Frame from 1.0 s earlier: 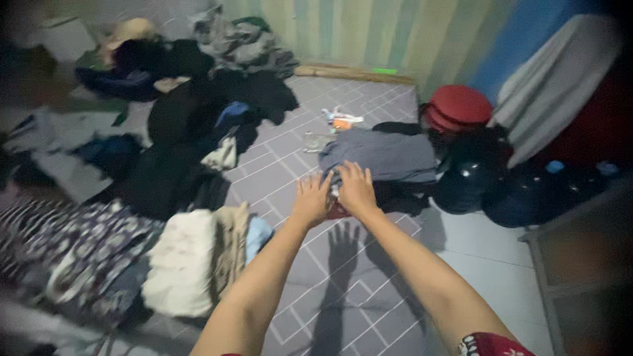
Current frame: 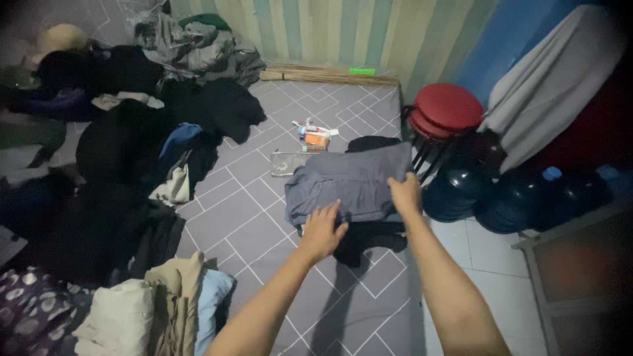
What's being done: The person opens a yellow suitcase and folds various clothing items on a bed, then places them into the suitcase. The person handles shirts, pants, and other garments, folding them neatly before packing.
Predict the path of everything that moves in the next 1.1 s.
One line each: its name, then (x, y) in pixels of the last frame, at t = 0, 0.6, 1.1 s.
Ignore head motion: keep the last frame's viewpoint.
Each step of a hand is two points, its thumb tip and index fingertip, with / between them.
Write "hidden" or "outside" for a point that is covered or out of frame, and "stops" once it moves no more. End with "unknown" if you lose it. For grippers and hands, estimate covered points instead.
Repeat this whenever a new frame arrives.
gray garment: (348, 184) (311, 213) (275, 283)
left hand: (347, 224)/(337, 199) (291, 202)/(302, 184) (266, 245)/(279, 223)
right hand: (389, 180)/(404, 174) (325, 208)/(344, 179) (306, 235)/(301, 220)

